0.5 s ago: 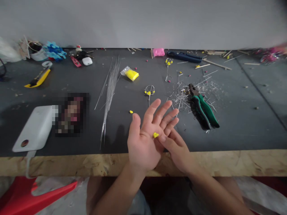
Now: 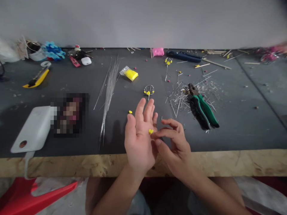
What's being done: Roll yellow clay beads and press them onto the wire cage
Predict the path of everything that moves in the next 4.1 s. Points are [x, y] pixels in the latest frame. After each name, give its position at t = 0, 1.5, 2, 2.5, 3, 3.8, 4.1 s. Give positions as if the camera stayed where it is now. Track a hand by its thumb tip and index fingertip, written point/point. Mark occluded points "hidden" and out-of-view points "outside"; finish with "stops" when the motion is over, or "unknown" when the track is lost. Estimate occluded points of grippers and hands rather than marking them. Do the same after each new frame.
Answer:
small yellow clay bead: [151, 131] [158, 132] [171, 126] [170, 138] [173, 139] stops
left hand: [128, 112]/[146, 97] [138, 115]/[157, 102] [175, 136]/[175, 117] [176, 144]/[177, 123] [171, 144]/[175, 123] [176, 147]/[181, 133] [175, 148]/[182, 135]
right hand: [158, 140]/[155, 138] [158, 135]/[156, 132] [170, 128]/[170, 126] [170, 140]/[171, 139] [173, 141]/[172, 139] [177, 141]/[174, 140] [176, 139]/[173, 139]

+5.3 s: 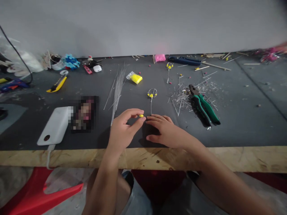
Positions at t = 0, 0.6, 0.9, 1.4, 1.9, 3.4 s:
small yellow clay bead: [141, 116] [144, 118] [148, 117] [150, 119] [151, 120] hidden
wire cage with yellow beads and stem: [152, 95] [159, 114] [159, 114] [156, 116] [155, 117] [154, 117]
left hand: [143, 118]/[143, 113] [145, 119]/[146, 117] [147, 118]/[148, 117] [149, 119]/[150, 118] [150, 121]/[151, 120] [99, 115]/[90, 111]
right hand: [146, 138]/[144, 123] [164, 123]/[169, 125] [163, 124]/[165, 122] [163, 127]/[160, 125] [162, 129]/[159, 125] [160, 128]/[158, 123]

